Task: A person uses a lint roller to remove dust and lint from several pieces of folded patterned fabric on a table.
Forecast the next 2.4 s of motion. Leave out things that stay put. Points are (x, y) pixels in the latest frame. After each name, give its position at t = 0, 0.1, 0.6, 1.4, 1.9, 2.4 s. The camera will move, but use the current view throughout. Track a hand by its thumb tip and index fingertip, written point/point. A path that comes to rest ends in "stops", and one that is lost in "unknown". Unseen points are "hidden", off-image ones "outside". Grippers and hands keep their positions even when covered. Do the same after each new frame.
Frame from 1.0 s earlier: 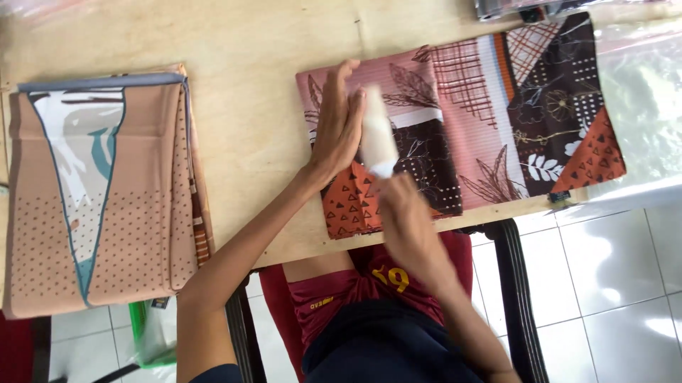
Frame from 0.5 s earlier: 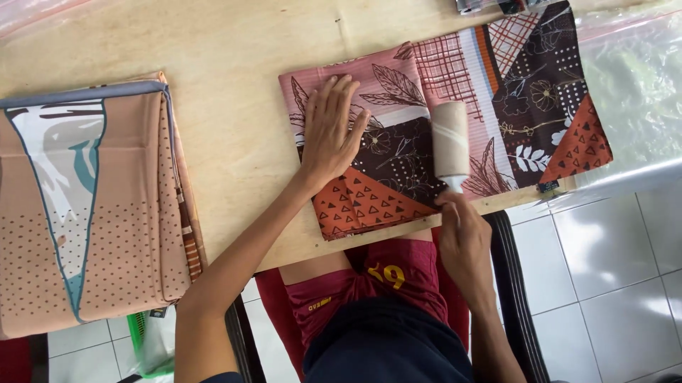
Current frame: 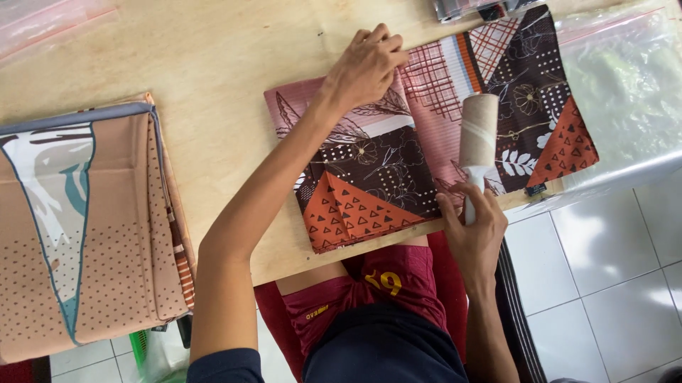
lint roller with white handle: (477, 146) (472, 149) (470, 150) (385, 213) (453, 186) (461, 183)
left hand: (397, 68)/(399, 66) (390, 66)/(393, 62) (393, 59)/(386, 58) (365, 199)/(356, 158) (370, 204)/(351, 158) (369, 200)/(351, 154)
right hand: (441, 195)/(451, 193) (438, 199)/(445, 200) (433, 206)/(439, 203) (391, 273)/(378, 270) (451, 244)/(439, 243) (454, 238)/(447, 237)

